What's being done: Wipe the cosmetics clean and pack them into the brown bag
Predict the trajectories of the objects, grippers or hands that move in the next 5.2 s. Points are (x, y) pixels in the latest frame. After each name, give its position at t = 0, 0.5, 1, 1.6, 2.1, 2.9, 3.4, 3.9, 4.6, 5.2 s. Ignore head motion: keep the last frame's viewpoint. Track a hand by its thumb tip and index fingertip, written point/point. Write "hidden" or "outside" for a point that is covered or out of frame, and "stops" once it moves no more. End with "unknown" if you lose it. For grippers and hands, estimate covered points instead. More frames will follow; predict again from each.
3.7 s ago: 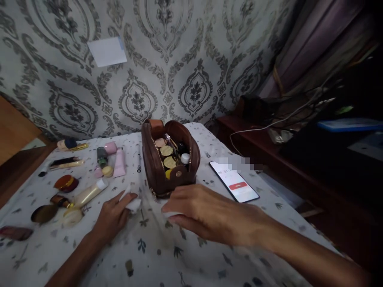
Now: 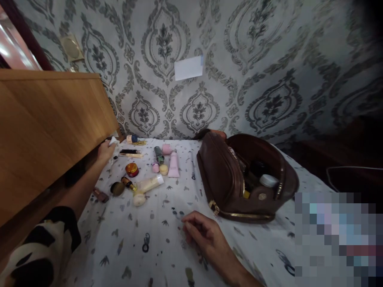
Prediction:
white wipe: (113, 141) (121, 149) (128, 156) (124, 150) (116, 155) (160, 165) (148, 157) (97, 179) (127, 205) (134, 183)
mauve lip gloss tube: (101, 195) (101, 195) (101, 195) (101, 195) (101, 195) (101, 195) (101, 195) (101, 195) (136, 211) (169, 206)
beige-handled makeup brush: (132, 155) (132, 155) (135, 153) (135, 148) (135, 162) stops
left hand: (115, 144)/(116, 143) (128, 157)/(130, 155) (128, 159)/(128, 155) (126, 158)/(125, 153) (118, 159)/(119, 156) (155, 170)/(161, 162) (150, 164)/(153, 155) (97, 187)/(103, 182) (132, 219)/(128, 216) (130, 188)/(135, 182)
right hand: (183, 221)/(181, 226) (183, 221)/(183, 227) (182, 224)/(183, 229) (183, 228)/(183, 233) (183, 230)/(183, 233) (183, 233)/(181, 235) (184, 232)/(182, 233) (181, 232)/(180, 233) (180, 237)/(176, 232) (182, 234)/(177, 217)

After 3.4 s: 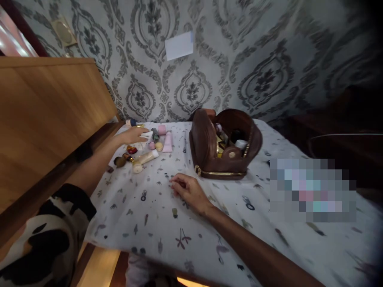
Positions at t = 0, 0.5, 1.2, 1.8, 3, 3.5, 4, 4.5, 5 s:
white wipe: (145, 135) (104, 154) (128, 167) (134, 155) (159, 170) (162, 187) (155, 180) (152, 190) (152, 188)
small amber bottle with gold cap: (129, 158) (129, 158) (129, 158) hidden (171, 171) (171, 178) (169, 174) (173, 178) (173, 176)
mauve lip gloss tube: (109, 169) (109, 169) (135, 171) (160, 166) hidden hidden hidden hidden hidden
left hand: (147, 140)/(150, 134) (104, 160)/(109, 157) (132, 176)/(130, 176) (131, 158)/(135, 155) (162, 153)/(166, 151) (172, 170)/(177, 169) (164, 164)/(170, 163) (168, 167)/(169, 170) (167, 164)/(167, 167)
right hand: (173, 184)/(171, 185) (170, 184)/(169, 186) (168, 185)/(166, 184) (170, 184)/(167, 175) (170, 182)/(171, 179) (167, 185)/(169, 183) (168, 184)/(166, 183) (169, 184)/(169, 182) (176, 173)/(173, 182)

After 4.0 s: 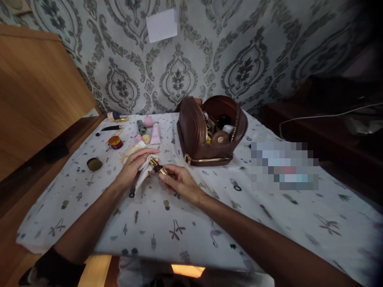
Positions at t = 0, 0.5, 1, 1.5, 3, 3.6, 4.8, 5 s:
white wipe: (143, 173) (140, 183) (141, 181) (139, 182) (141, 181) stops
left hand: (151, 155)/(158, 153) (156, 157)/(158, 161) (155, 154)/(156, 159) (154, 153)/(156, 157) (157, 160)/(160, 158) stops
right hand: (158, 175)/(155, 175) (158, 175)/(159, 173) (165, 163)/(163, 173) (160, 170)/(162, 164) (169, 158)/(168, 171) (167, 160)/(166, 168) (161, 171)/(169, 162) (165, 164)/(168, 167)

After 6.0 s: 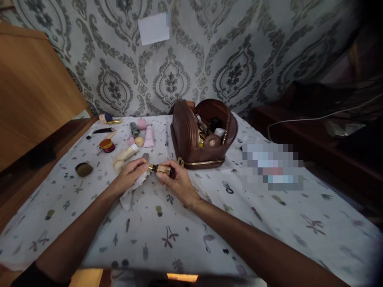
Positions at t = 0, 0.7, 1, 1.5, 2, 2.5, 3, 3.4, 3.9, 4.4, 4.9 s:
white wipe: (132, 189) (132, 189) (132, 189) (135, 186) (135, 186) (137, 185) (141, 183) (141, 183) (142, 182) (156, 182) (150, 182)
small amber bottle with gold cap: (162, 170) (161, 172) (161, 171) (161, 172) (161, 172) (161, 172) (159, 170) (158, 171) (157, 170) (162, 161) (170, 168)
left hand: (150, 163)/(146, 171) (149, 162)/(143, 174) (149, 163)/(148, 169) (150, 162)/(144, 173) (149, 162)/(144, 172) (149, 164)/(144, 172) (151, 168)/(152, 166) (151, 167)/(151, 170) (151, 166)/(151, 166) (160, 160)/(164, 165) (156, 156)/(161, 166)
right hand: (157, 173)/(160, 169) (157, 176)/(159, 171) (157, 175)/(160, 171) (157, 176)/(159, 172) (157, 176)/(159, 172) (155, 173)/(159, 173) (158, 167)/(160, 177) (157, 169)/(160, 179) (158, 164)/(161, 179) (157, 173)/(159, 171) (166, 166)/(167, 162)

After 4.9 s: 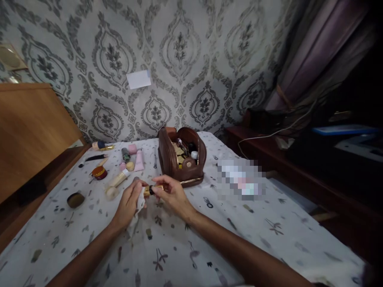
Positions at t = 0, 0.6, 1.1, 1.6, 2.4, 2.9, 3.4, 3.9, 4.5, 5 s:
white wipe: (139, 204) (168, 177) (176, 167) (175, 167) (163, 169) hidden hidden hidden (105, 180) (131, 176)
small amber bottle with gold cap: (154, 190) (195, 141) (186, 150) (182, 156) hidden hidden hidden hidden hidden hidden
green bottle: (126, 155) (126, 155) (126, 155) (126, 155) (126, 155) (126, 155) (126, 155) (126, 155) (122, 161) (140, 196)
left hand: (143, 181)/(148, 188) (171, 165)/(181, 154) (173, 163)/(177, 158) (173, 163)/(177, 156) (167, 168)/(172, 155) (154, 184)/(157, 184) (133, 167)/(137, 165) (121, 157)/(131, 154) (120, 152)/(117, 157) (130, 156)/(135, 161)
right hand: (150, 189)/(152, 185) (196, 140)/(197, 140) (187, 151)/(186, 150) (184, 159)/(182, 158) (190, 153)/(184, 156) (175, 183)/(182, 193) (145, 178)/(148, 187) (143, 191)/(147, 200) (145, 186)/(148, 175) (139, 198)/(138, 201)

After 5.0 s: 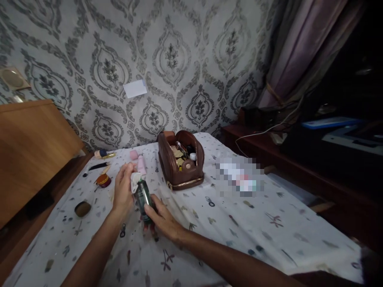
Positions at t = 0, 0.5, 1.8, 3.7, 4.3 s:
white wipe: (135, 182) (157, 206) (141, 204) (150, 201) (150, 193)
green bottle: (145, 201) (153, 185) (153, 199) (158, 204) (162, 197)
left hand: (133, 163)/(137, 167) (156, 192)/(153, 182) (143, 189)/(158, 194) (154, 196)/(151, 186) (159, 205)/(153, 185)
right hand: (144, 202)/(143, 205) (157, 190)/(149, 190) (148, 200)/(153, 182) (156, 189)/(152, 198) (162, 183)/(161, 188)

